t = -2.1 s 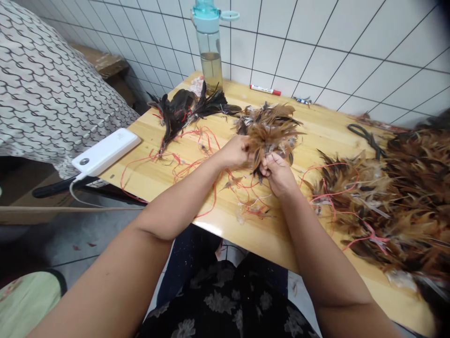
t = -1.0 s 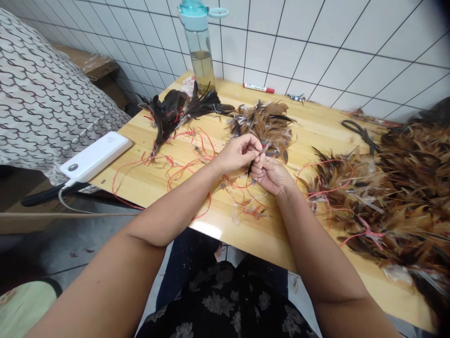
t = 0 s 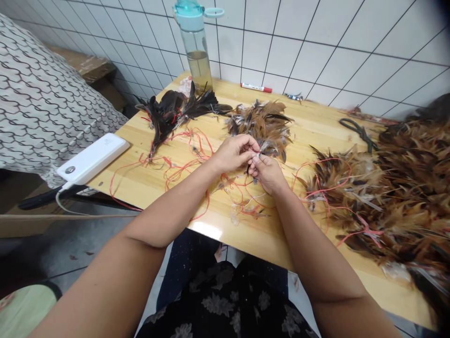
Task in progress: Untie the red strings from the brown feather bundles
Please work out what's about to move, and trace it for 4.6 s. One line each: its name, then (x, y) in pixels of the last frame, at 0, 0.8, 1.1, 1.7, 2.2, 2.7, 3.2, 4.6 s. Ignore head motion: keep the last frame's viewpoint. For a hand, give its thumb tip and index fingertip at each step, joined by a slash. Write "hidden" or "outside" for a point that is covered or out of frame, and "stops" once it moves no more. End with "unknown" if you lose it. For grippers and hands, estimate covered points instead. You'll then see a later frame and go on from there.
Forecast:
left hand: (253, 155)/(257, 151) (255, 150)/(256, 149) (255, 151)/(256, 148) (253, 153)/(255, 154) (254, 157)/(256, 156) (254, 158)/(257, 158) (254, 160)/(257, 160) (252, 163)/(252, 162)
right hand: (248, 152)/(250, 162) (251, 151)/(252, 162) (253, 150)/(253, 161) (253, 154)/(254, 165) (255, 157)/(253, 164) (256, 162)/(255, 165) stops

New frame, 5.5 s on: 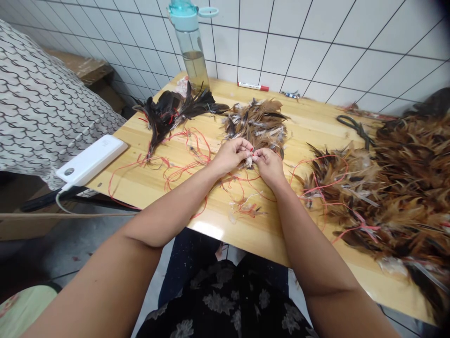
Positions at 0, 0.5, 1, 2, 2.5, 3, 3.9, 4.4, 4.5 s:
left hand: (252, 154)/(252, 150) (252, 151)/(252, 149) (252, 151)/(247, 145) (252, 159)/(253, 156) (253, 163)/(252, 158) (250, 163)/(253, 162) (253, 162)/(250, 161) stops

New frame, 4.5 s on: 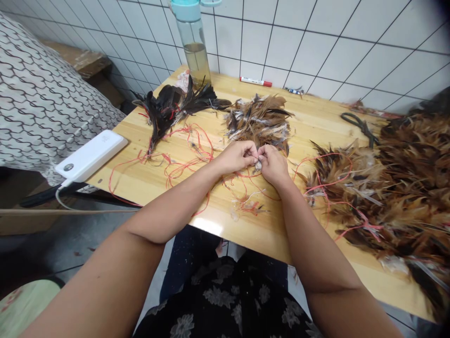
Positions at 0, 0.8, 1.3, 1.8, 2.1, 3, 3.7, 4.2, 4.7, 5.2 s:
left hand: (257, 162)/(255, 160) (258, 156)/(252, 153) (255, 154)/(251, 151) (256, 154)/(253, 152) (256, 153)/(254, 151) (257, 153)/(260, 147) (254, 149)/(258, 147) (254, 149)/(257, 145) (257, 149)/(261, 149) (260, 151)/(263, 149)
right hand: (260, 158)/(256, 157) (260, 158)/(256, 155) (261, 155)/(255, 152) (259, 154)/(255, 153) (258, 153)/(257, 153) (261, 156)/(260, 156) (255, 150)/(258, 148) (249, 160)/(259, 140) (250, 157)/(257, 160) (254, 153)/(260, 160)

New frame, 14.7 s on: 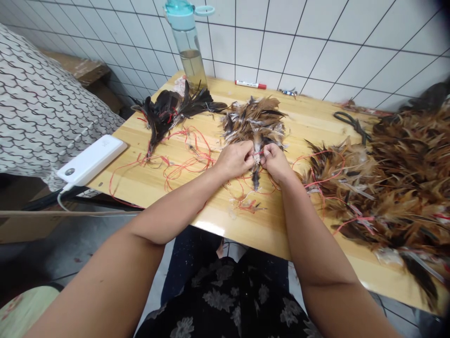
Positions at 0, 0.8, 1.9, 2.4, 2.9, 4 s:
brown feather bundle: (265, 135) (265, 136) (266, 130) (266, 127) (255, 126) (242, 144)
left hand: (250, 157)/(251, 158) (249, 155)/(251, 155) (256, 149)/(252, 139) (259, 153)/(253, 147) (257, 147)/(250, 145) (238, 130)/(233, 135)
right hand: (260, 151)/(263, 153) (256, 155)/(259, 157) (250, 150)/(250, 149) (256, 153)/(255, 158) (249, 148)/(254, 158) (244, 164)/(250, 173)

